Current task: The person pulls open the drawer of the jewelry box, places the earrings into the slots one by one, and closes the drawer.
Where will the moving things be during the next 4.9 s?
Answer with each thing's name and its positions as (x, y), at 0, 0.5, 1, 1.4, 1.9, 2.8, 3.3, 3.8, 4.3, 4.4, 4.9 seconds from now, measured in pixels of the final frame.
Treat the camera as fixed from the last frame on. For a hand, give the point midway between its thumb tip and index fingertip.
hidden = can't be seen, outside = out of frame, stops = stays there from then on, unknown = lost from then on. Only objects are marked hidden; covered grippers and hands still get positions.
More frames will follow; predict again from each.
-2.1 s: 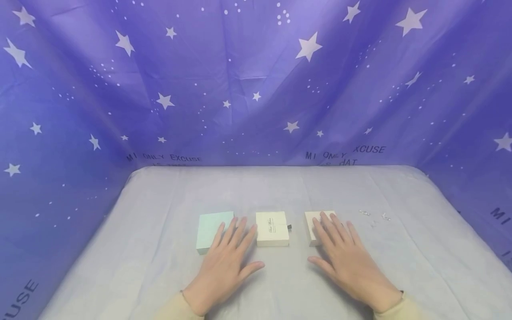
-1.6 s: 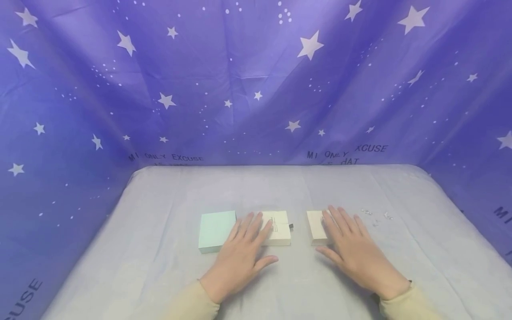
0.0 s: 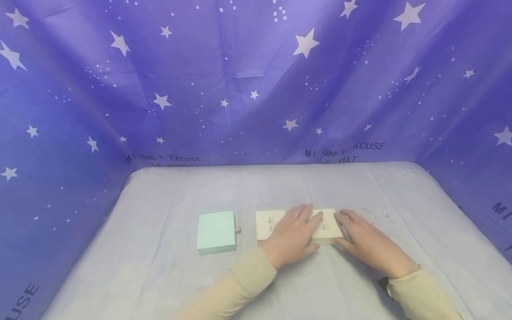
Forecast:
cream jewelry box with sliding drawer: (324, 225) (324, 225) (326, 225) (328, 225) (328, 227) (310, 246) (294, 263) (289, 269) stops
left hand: (328, 229) (326, 231) (326, 234) (330, 233) (329, 236) (314, 251) (297, 267) (292, 278) (291, 280) stops
right hand: (341, 226) (340, 230) (340, 230) (343, 228) (343, 231) (327, 251) (312, 266) (309, 275) (314, 268) stops

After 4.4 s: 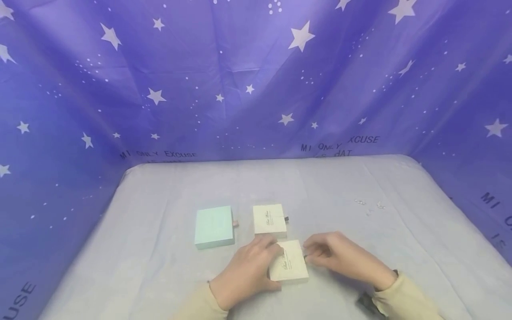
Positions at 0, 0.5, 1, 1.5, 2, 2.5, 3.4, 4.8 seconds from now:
cream jewelry box with sliding drawer: (287, 262) (287, 261) (287, 262) (288, 261) (294, 260) (300, 260) stops
right hand: (311, 258) (312, 261) (313, 262) (318, 260) (331, 257) (342, 256) (342, 245) (365, 207)

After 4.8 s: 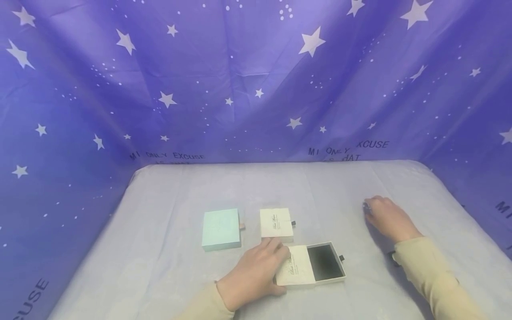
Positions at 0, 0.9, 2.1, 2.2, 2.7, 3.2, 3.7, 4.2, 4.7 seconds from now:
small silver earring: hidden (366, 212) (363, 203) (361, 203) (357, 210) (342, 224) (332, 244) (323, 256) (322, 260)
right hand: (374, 213) (374, 214) (370, 202) (369, 202) (364, 209) (348, 224) (339, 245) (331, 259) (331, 262)

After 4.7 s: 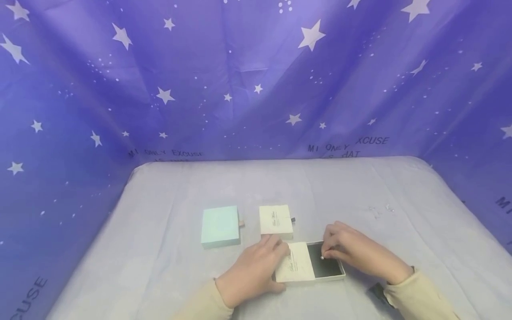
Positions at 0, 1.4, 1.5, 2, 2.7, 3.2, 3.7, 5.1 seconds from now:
right hand: (331, 259) (328, 259) (328, 259) (328, 244) (360, 216) (377, 211) (381, 218) (381, 210)

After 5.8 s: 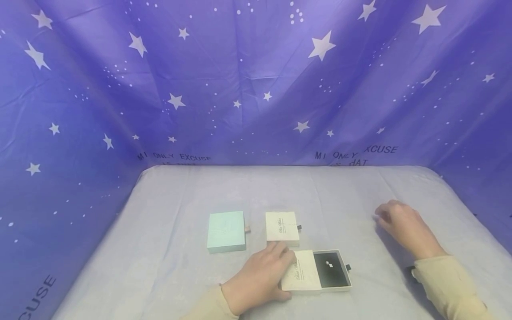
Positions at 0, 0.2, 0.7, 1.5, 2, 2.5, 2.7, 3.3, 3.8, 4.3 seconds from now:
small silver earring: (376, 216) (374, 216) (367, 219) (345, 241) (332, 252) (324, 259) (321, 261) (317, 262) stops
right hand: (384, 217) (384, 219) (377, 222) (354, 244) (339, 253) (331, 263) (328, 265) (325, 267) stops

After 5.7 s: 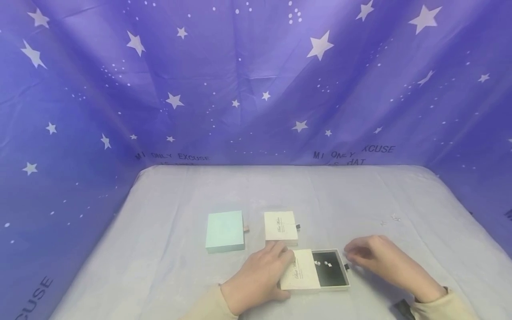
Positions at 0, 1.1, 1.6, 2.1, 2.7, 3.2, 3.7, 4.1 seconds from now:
cream jewelry box with sliding drawer: (313, 270) (313, 270) (311, 270) (308, 271) (305, 270) (302, 270) stops
right hand: (354, 258) (351, 271) (348, 271) (342, 271) (339, 271) (332, 271) (326, 271) (321, 259)

